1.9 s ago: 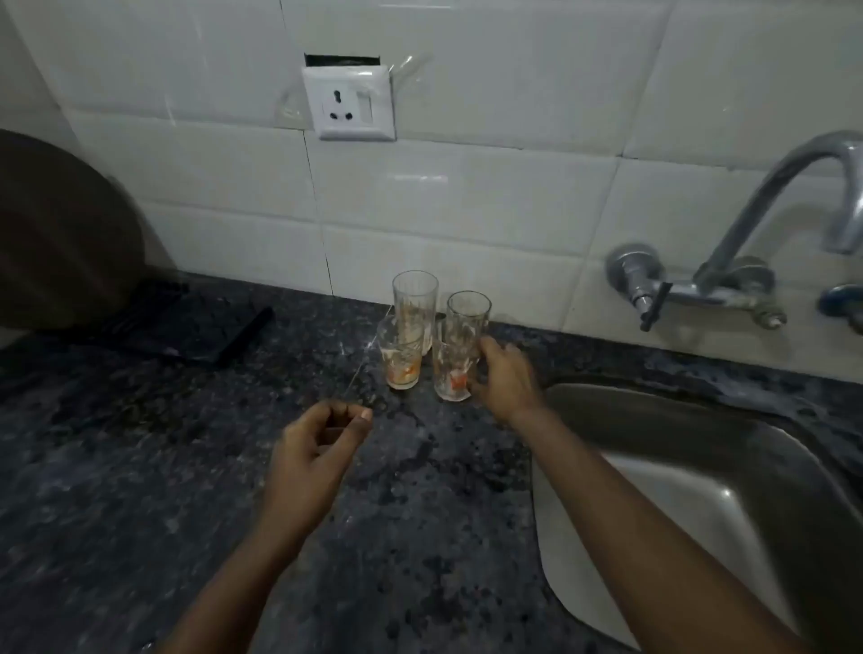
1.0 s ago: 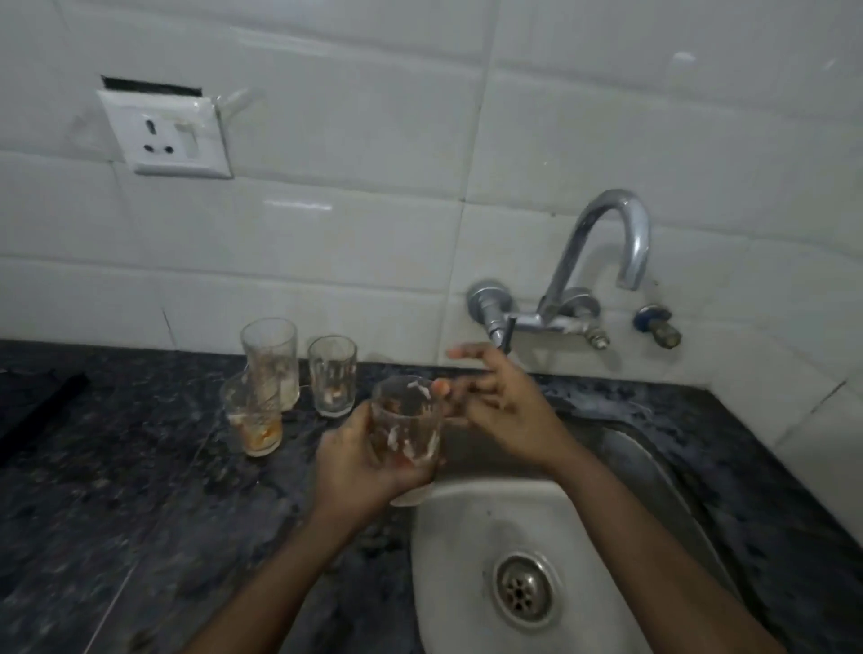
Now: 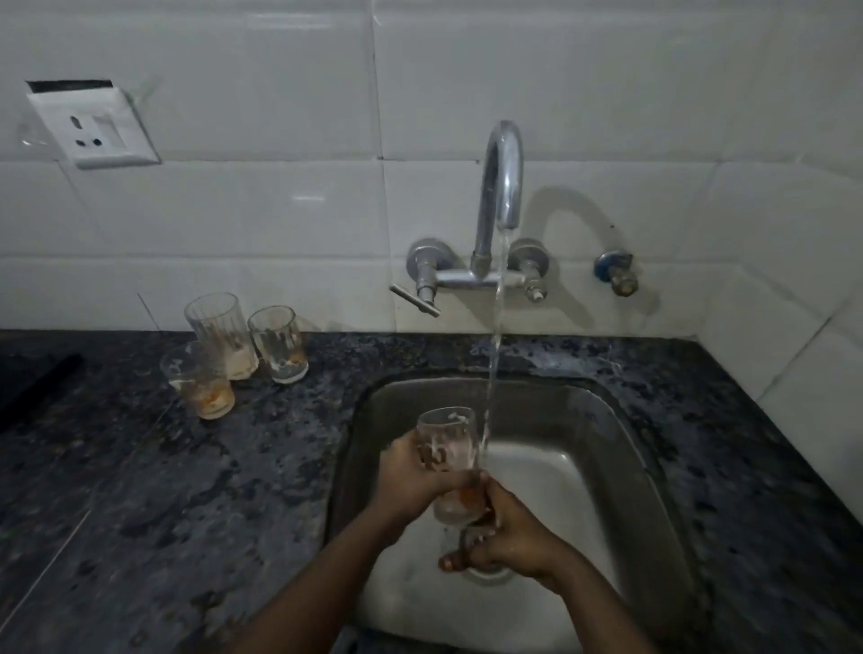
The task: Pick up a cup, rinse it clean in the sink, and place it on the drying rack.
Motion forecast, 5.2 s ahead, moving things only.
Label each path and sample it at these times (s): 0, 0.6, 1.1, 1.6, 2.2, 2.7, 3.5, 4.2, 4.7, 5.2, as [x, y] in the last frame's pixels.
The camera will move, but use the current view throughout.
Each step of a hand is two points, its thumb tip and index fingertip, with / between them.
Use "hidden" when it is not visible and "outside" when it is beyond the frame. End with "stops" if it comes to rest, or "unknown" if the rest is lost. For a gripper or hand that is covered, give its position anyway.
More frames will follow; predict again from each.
clear glass with white print: [452, 464] [494, 452] [516, 425] [497, 412] [499, 439] [505, 446] [490, 428] [494, 427] [488, 419] [491, 400]
left hand: [480, 481]/[455, 446] [465, 410]/[474, 403] [509, 418]/[511, 413] [493, 435]/[508, 429] [474, 407]/[491, 427] [482, 398]/[489, 412] [497, 369]/[498, 398] [497, 366]/[492, 401] [499, 357]/[492, 396] [497, 335]/[493, 377]
right hand: [439, 563]/[449, 483] [474, 503]/[497, 448] [514, 458]/[517, 416] [496, 446]/[495, 391] [533, 460]/[517, 423] [489, 465]/[488, 436] [484, 462]/[498, 386] [468, 458]/[478, 439] [470, 465]/[500, 400] [470, 437]/[486, 404]

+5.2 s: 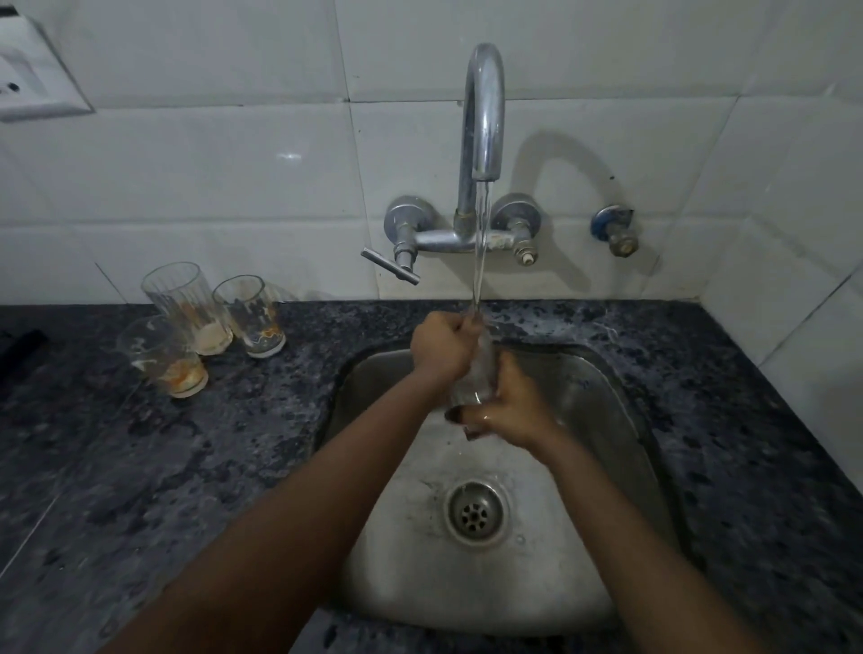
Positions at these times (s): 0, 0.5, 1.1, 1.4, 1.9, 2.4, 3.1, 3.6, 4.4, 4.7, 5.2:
clear glass with white print: [473, 371] [481, 370] [490, 361] [484, 363] [483, 370] [468, 379] [485, 355] [461, 387] [471, 356] [457, 344] [458, 395]
left hand: [480, 300]/[476, 345] [476, 342]/[477, 351] [491, 379]/[500, 378] [472, 392]/[481, 373] [477, 318]/[482, 346] [470, 306]/[470, 353] [412, 296]/[460, 298] [449, 348]/[468, 355] [392, 287]/[412, 298] [404, 259]/[385, 270] [418, 350]/[449, 359]
right hand: [451, 410]/[469, 374] [463, 415]/[481, 352] [488, 381]/[477, 318] [484, 389]/[473, 327] [466, 403]/[477, 332] [452, 429]/[476, 335] [462, 401]/[480, 339] [461, 352]/[436, 374] [450, 371]/[476, 326] [434, 346]/[462, 283] [436, 353]/[426, 390]

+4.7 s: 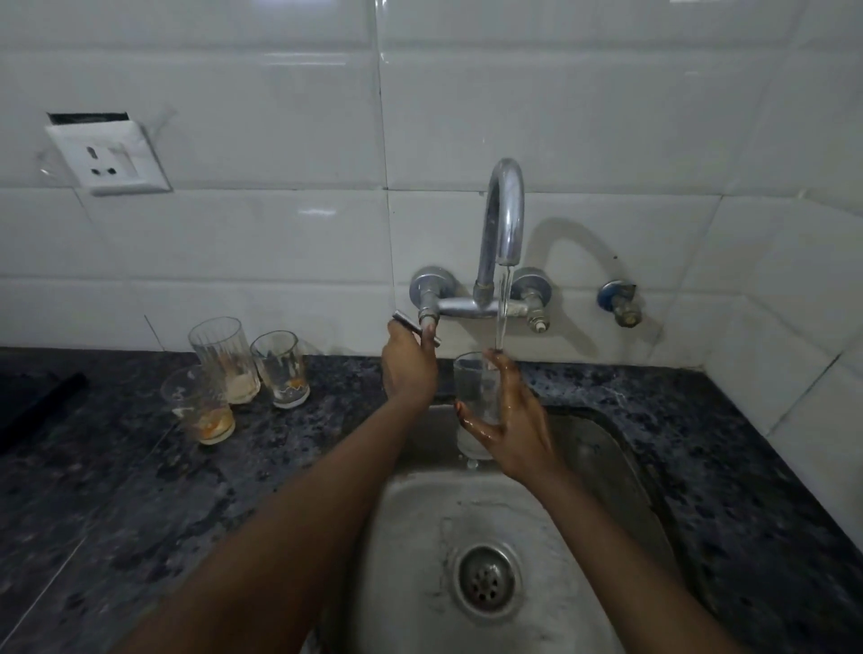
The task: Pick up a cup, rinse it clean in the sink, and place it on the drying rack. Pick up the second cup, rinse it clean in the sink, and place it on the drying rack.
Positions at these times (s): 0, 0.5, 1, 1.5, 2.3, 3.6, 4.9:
clear glass with white print: [477, 403] [477, 449] [446, 465] [285, 406] outside outside outside
clear glass with dotted pattern: [200, 406] [200, 406] [200, 406] [200, 406] [200, 406] [200, 406] [305, 423]
left hand: [428, 322]/[410, 331] [438, 407]/[467, 416] [422, 488]/[450, 514] [250, 484]/[251, 496] outside outside [333, 442]/[301, 411]
right hand: [455, 404]/[482, 347] [457, 411]/[446, 445] [415, 498]/[456, 453] [232, 439]/[281, 394] outside outside [422, 356]/[445, 314]

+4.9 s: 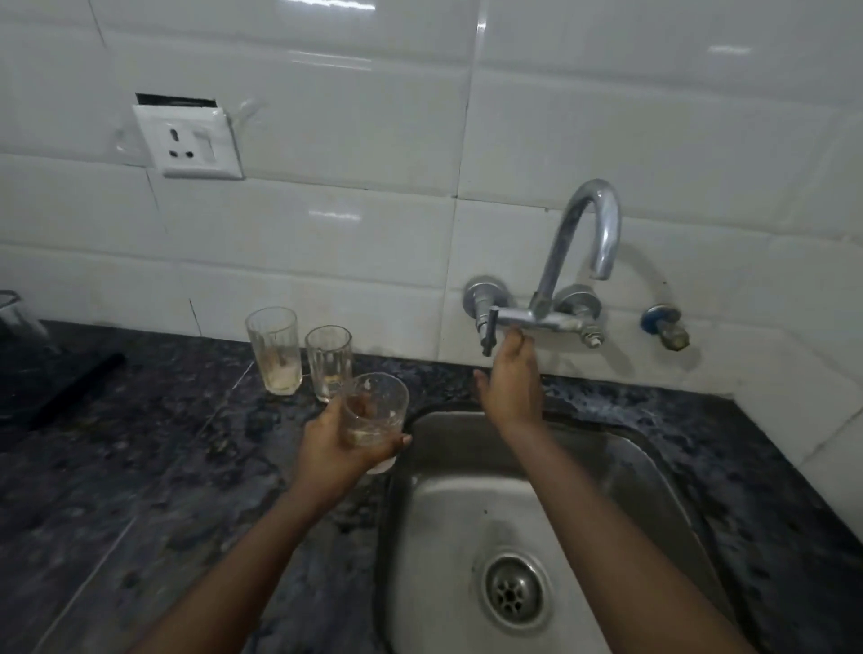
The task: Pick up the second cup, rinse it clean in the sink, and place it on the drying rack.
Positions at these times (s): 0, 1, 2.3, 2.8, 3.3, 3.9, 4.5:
clear glass with dotted pattern: [374, 421] [521, 489] [564, 445] [562, 408] [560, 410] [562, 417] [544, 407]
left hand: [406, 441]/[371, 408] [553, 504]/[544, 487] [499, 457]/[559, 446] [542, 395]/[568, 409] [581, 423]/[583, 427] [549, 374]/[567, 403] [536, 365]/[553, 404]
right hand: [485, 363]/[511, 324] [508, 547]/[511, 502] [565, 478]/[573, 424] [578, 411]/[569, 377] [559, 438]/[568, 391] [566, 448]/[578, 407] [554, 440]/[563, 411]

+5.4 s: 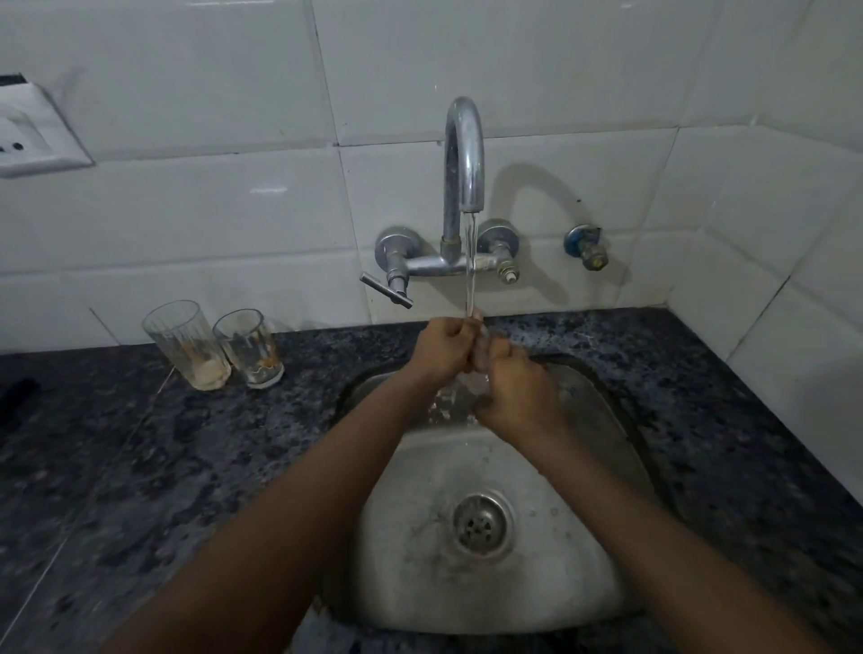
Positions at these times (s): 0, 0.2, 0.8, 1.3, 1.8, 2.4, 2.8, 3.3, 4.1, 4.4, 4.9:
clear glass with dotted pattern: [479, 351] [481, 356] [486, 363] [475, 360] [472, 378] [472, 347] [466, 349] [463, 342] [412, 422] [341, 394] outside
left hand: [477, 308]/[483, 346] [467, 308]/[480, 343] [455, 306]/[478, 344] [424, 313]/[448, 319] [456, 346]/[469, 349] [441, 330]/[480, 345] [433, 336]/[431, 336] [404, 289]/[385, 272] [396, 429]/[407, 445] [278, 447]/[283, 462] outside
right hand: [473, 397]/[491, 351] [461, 392]/[459, 367] [470, 396]/[468, 380] [453, 391]/[470, 334] [483, 346]/[445, 371] [500, 324]/[497, 309] [448, 330]/[460, 323] [444, 327]/[460, 319] [379, 426]/[404, 377] [302, 406]/[339, 366] outside

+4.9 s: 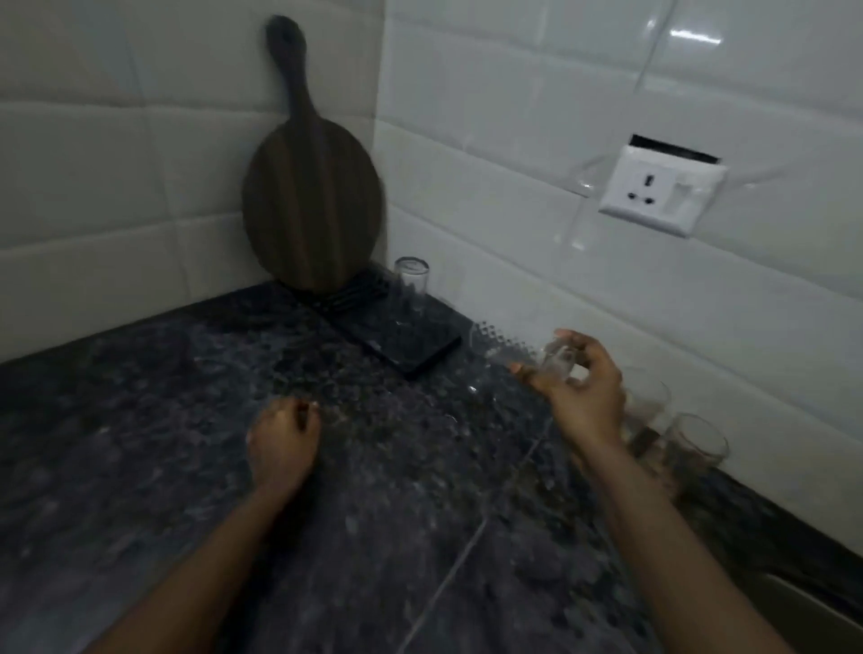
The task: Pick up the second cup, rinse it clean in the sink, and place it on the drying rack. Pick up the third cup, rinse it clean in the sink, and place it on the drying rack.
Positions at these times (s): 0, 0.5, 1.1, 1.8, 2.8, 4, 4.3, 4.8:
clear glass with dotted pattern: [523, 353] [386, 299] [373, 289] [371, 300] [371, 300] [371, 300] hidden hidden
small ribbed clear glass: [685, 454] [685, 454] [685, 454] [685, 454] [796, 594] outside outside outside
left hand: [311, 409]/[303, 421] [304, 385]/[286, 374] [302, 384]/[290, 379] [374, 386]/[379, 381] outside/[757, 523] outside/[857, 639] outside outside
right hand: [516, 363]/[549, 338] [377, 302]/[399, 272] [366, 283]/[376, 270] [512, 369]/[516, 373] [802, 601]/outside outside outside outside

